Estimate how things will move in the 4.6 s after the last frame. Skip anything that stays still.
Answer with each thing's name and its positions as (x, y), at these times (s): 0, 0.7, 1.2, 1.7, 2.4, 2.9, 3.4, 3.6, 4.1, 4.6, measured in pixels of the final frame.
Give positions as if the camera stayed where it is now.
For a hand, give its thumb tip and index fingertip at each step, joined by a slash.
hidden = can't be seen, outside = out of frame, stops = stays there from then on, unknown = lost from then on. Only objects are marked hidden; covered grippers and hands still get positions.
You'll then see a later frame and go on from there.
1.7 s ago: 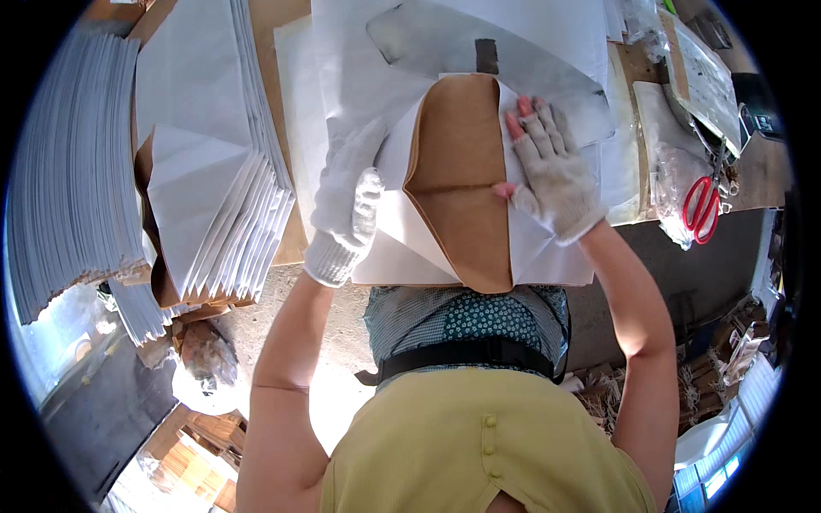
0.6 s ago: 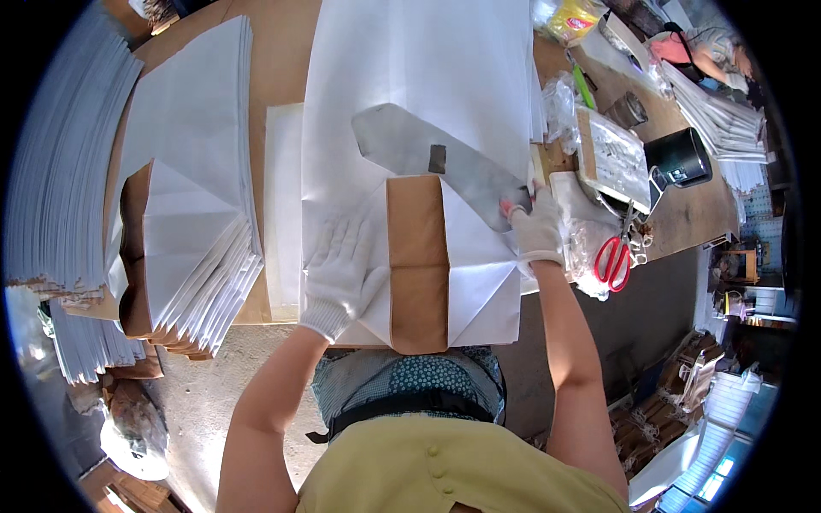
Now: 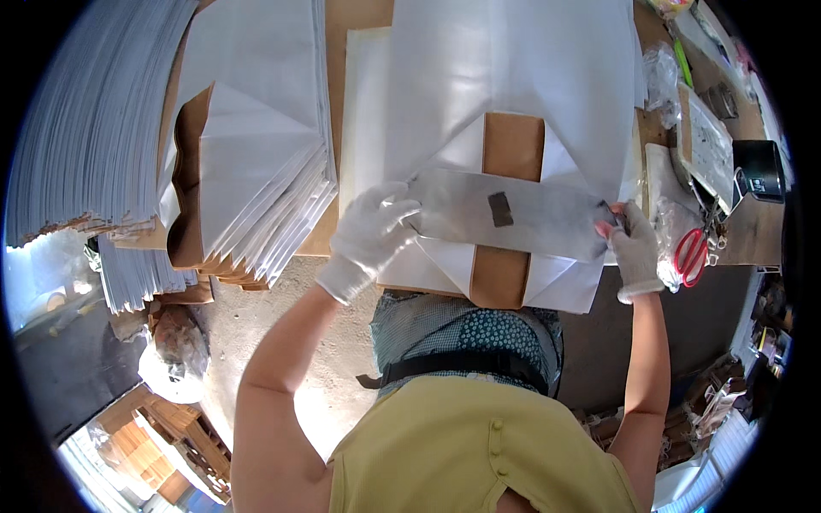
flat metal template plate: (503, 212) (485, 210) (488, 208) (542, 199) (542, 199) (542, 199) (546, 157) (577, 88) (540, 99) (540, 99)
white paper bag with brown lining: (511, 128) (511, 128) (513, 164) (510, 144) (507, 144) (514, 136) (451, 109) (287, 90) (239, 116) (247, 105)
white paper bag with brown lining: hidden hidden hidden hidden hidden hidden hidden (511, 144) (511, 144) (514, 124)
left hand: (410, 229)/(413, 200) (444, 258)/(444, 243) (455, 241)/(456, 223) (476, 189)/(475, 171) (467, 207)/(465, 175) (408, 193)/(411, 170) (338, 139)/(349, 136) (145, 138)/(156, 137) (136, 202)/(121, 206) (400, 192)/(389, 197)
right hand: (607, 225)/(607, 211) (580, 208)/(583, 189) (567, 254)/(576, 224) (564, 232)/(571, 164) (514, 205)/(508, 175) (576, 210)/(572, 181) (631, 176)/(629, 163) (664, 156)/(669, 139) (585, 313)/(594, 262) (681, 213)/(672, 208)

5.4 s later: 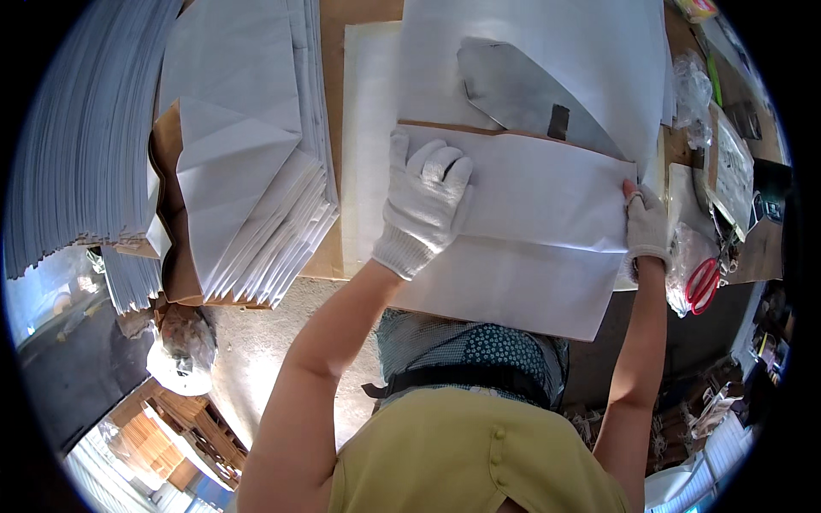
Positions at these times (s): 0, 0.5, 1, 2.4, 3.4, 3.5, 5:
white paper bag with brown lining: (526, 141) (521, 152) (565, 122) (544, 141) (526, 166) stops
left hand: (469, 187)/(470, 161) (471, 195)/(463, 162) (525, 184)/(539, 137) (556, 235)/(553, 220) (558, 169)/(543, 159) (557, 169)/(544, 156) (473, 197)/(453, 142)
right hand: (625, 181)/(627, 182) (572, 189)/(587, 159) (641, 186)/(651, 175) (623, 247)/(620, 230) (546, 265)/(565, 218) (550, 253)/(575, 207) (495, 327)/(478, 303)

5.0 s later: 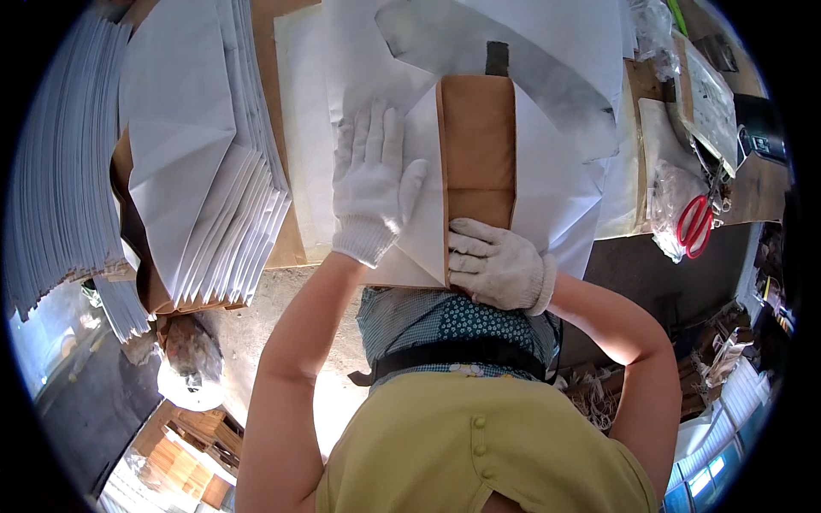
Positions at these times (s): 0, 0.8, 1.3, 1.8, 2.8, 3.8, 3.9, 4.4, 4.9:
flat metal template plate: (498, 58) (570, 52) (466, 183) (458, 183) (535, 168) (535, 168) (526, 165) (483, 152) (490, 75)
white paper bag with brown lining: (475, 115) (474, 85) (472, 103) (472, 103) (468, 107) (469, 104) (471, 94) (464, 64) (161, 108)
left hand: (425, 159)/(394, 107) (408, 208)/(383, 160) (370, 217)/(367, 196) (413, 235)/(419, 223) (433, 172)/(432, 141) (436, 171)/(436, 138) (402, 171)/(400, 134) (348, 160)/(359, 161) (91, 224)/(101, 224)
right hand: (473, 292)/(450, 269) (665, 146)/(668, 126) (581, 182)/(588, 161) (572, 176)/(565, 142) (547, 203)/(547, 127) (492, 170)/(483, 138) (527, 174)/(516, 141) (585, 163)/(592, 132) (632, 138)/(639, 112)

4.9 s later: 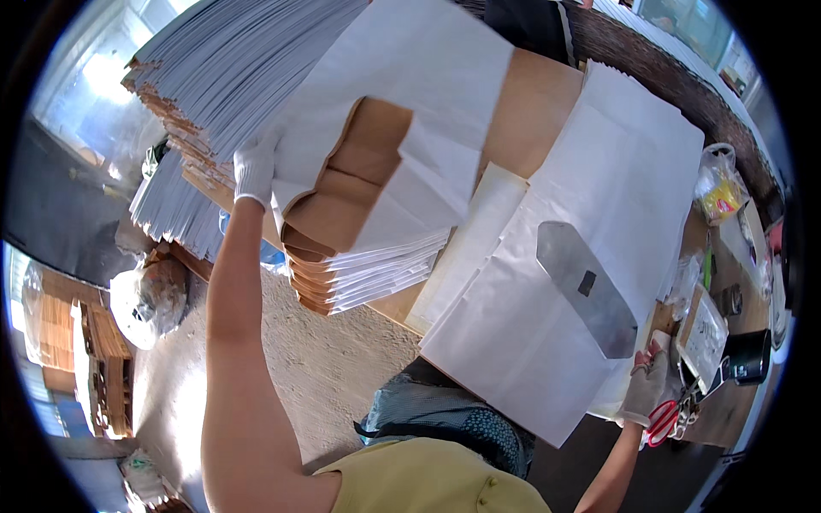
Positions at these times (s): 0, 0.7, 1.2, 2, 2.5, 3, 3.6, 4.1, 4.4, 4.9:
white paper bag with brown lining: (385, 135) (456, 167) stops
white paper bag with brown lining: (571, 276) (567, 291) (565, 300) (558, 298) (549, 297) (569, 273) (541, 279) (551, 279) (549, 288) (546, 292)
left hand: (280, 132)/(278, 141) (457, 313)/(476, 307) (483, 295)/(467, 299) (523, 317)/(529, 291) (523, 311)/(529, 288) (552, 313)/(581, 294) (506, 408)/(498, 396) (572, 357)/(589, 349) (529, 414)/(537, 400) (541, 370)/(540, 357)
right hand: (639, 358)/(651, 342) (629, 406)/(628, 403) (644, 388)/(644, 379) (614, 338)/(632, 337) (596, 345)/(615, 328) (628, 337)/(633, 331) (601, 350)/(600, 339) (597, 369)/(597, 342) (613, 354)/(614, 332) (616, 371)/(620, 353)

